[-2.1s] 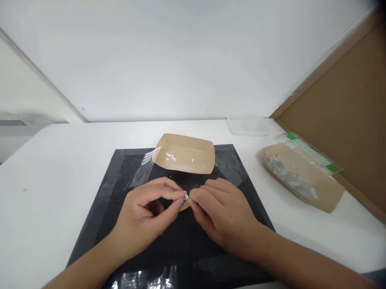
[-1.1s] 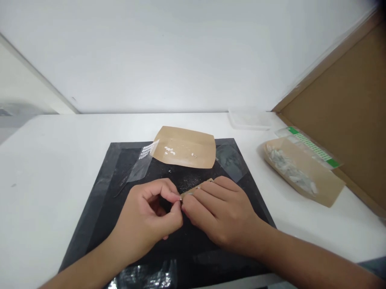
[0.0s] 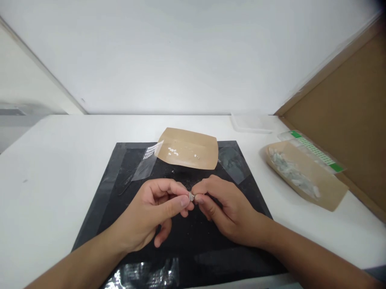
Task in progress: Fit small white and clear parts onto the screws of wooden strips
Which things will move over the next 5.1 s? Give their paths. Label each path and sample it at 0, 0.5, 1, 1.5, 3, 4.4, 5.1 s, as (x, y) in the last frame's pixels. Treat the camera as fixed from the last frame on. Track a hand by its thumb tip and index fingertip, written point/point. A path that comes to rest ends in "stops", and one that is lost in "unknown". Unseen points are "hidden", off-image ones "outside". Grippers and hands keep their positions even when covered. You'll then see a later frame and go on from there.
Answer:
small metal stud with white tab: (191, 197) (195, 200) (194, 200) (192, 198) (209, 170) (180, 203) (180, 201)
left hand: (191, 197)/(190, 203) (193, 201)/(192, 205) (193, 202)/(193, 207) (190, 195)/(190, 203) (175, 142)/(182, 142) (180, 204)/(181, 196) (181, 203)/(180, 197)
right hand: (197, 197)/(196, 206) (198, 196)/(195, 209) (199, 197)/(196, 208) (196, 198)/(193, 206) (207, 171)/(206, 170) (183, 196)/(186, 199) (183, 196)/(188, 199)

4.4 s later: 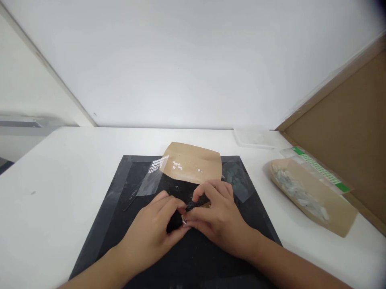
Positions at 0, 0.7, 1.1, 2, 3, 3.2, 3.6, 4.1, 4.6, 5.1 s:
left hand: (184, 223)/(185, 215) (185, 222)/(184, 215) (183, 222)/(182, 216) (185, 218)/(187, 216) (185, 217)/(189, 219) stops
right hand: (187, 215)/(191, 218) (187, 214)/(192, 217) (189, 215)/(192, 214) (197, 217)/(192, 208) (198, 216)/(194, 212) (200, 213)/(195, 208) (198, 211)/(196, 210) (197, 217)/(191, 198) (197, 217)/(193, 195) (197, 218)/(191, 190)

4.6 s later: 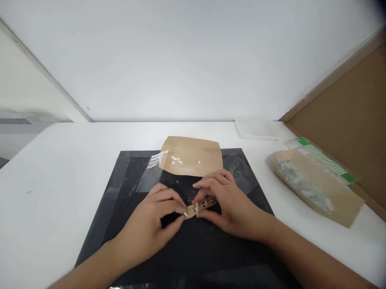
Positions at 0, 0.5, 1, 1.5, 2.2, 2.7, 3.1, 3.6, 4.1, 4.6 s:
clear sheet of white adhesive tabs: (152, 169) (152, 169) (152, 169) (152, 169) (152, 169) (152, 164) (154, 159) (129, 147) hidden hidden
left hand: (182, 213)/(190, 217) (182, 213)/(189, 216) (183, 211)/(189, 214) (184, 216)/(187, 214) (187, 224)/(187, 206) (167, 193)/(165, 182) (145, 179)/(152, 177) (135, 168)/(136, 167) (145, 170)/(138, 174) (160, 178)/(153, 178)
right hand: (199, 212)/(194, 190) (199, 213)/(192, 185) (198, 213)/(192, 187) (206, 219)/(198, 200) (257, 149)/(245, 141) (250, 152)/(248, 142) (259, 147)/(257, 143) (321, 152)/(308, 152) (281, 167)/(293, 166) (289, 162)/(288, 166)

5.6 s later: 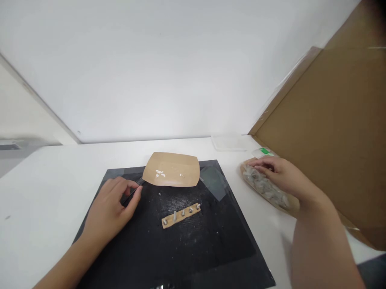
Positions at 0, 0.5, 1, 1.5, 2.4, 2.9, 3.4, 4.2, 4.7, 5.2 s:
brown paper tray with white scraps: (171, 169) (171, 169) (171, 169) (171, 169) (169, 169) (169, 172) (174, 185) (171, 183) stops
clear artificial nail tip: hidden (218, 169) hidden hidden hidden hidden (207, 170) (183, 196) (184, 200) (199, 180)
left hand: (140, 189)/(136, 190) (139, 189)/(137, 191) (140, 190)/(137, 191) (140, 190)/(138, 191) (148, 189)/(154, 175) (150, 191)/(151, 194) (151, 208)/(157, 197) (180, 199)/(184, 197) (179, 203)/(187, 201) (118, 186)/(114, 178)
right hand: (254, 165)/(249, 166) (222, 169)/(222, 172) (209, 176)/(204, 169) (199, 181)/(197, 181) (208, 170)/(199, 174) (210, 169)/(207, 175) (208, 166)/(205, 169) (189, 195)/(185, 199) (188, 200)/(187, 204) (203, 181)/(203, 183)

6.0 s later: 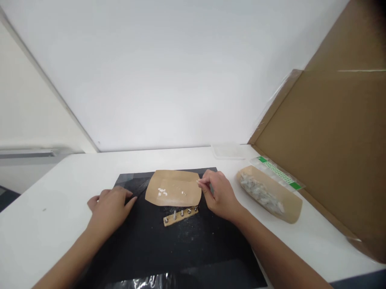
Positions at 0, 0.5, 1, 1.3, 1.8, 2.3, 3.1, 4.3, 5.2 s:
clear artificial nail tip: (198, 182) (196, 183) (185, 189) (183, 190) (180, 183) (177, 188) (178, 182) (176, 185) (175, 182)
black nail file: (134, 197) (149, 162) (175, 185) (174, 184) (173, 185) (172, 187) (170, 186) (169, 186) (168, 182)
left hand: (133, 196)/(132, 198) (147, 172)/(148, 167) (170, 193)/(174, 202) (169, 191)/(177, 194) (172, 195)/(174, 211) (171, 196)/(167, 213) (171, 194)/(175, 202) (169, 193)/(165, 207) (167, 190)/(163, 203)
right hand: (200, 182)/(202, 186) (197, 183)/(199, 188) (189, 188)/(189, 193) (187, 188)/(187, 192) (184, 184)/(184, 190) (180, 186)/(182, 195) (183, 180)/(183, 187) (180, 183)/(182, 192) (177, 182)/(180, 191)

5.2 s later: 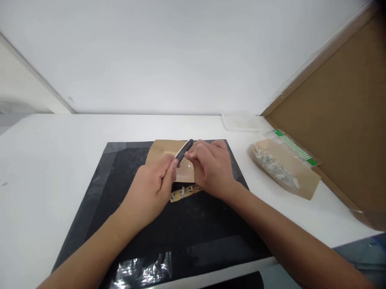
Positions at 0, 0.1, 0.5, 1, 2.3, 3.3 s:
clear artificial nail tip: (186, 154) (180, 164) (188, 153) (184, 158) (188, 157) (189, 163)
black nail file: (182, 153) (181, 156) (183, 155) (181, 154) (180, 150) (175, 148)
left hand: (176, 163)/(171, 179) (176, 164)/(171, 180) (177, 164)/(172, 182) (176, 163)/(172, 178) (175, 159)/(178, 164) (170, 160)/(176, 140)
right hand: (189, 154)/(193, 166) (187, 156)/(192, 168) (190, 152)/(195, 164) (189, 152)/(194, 164) (188, 157)/(194, 161) (193, 163)/(193, 164)

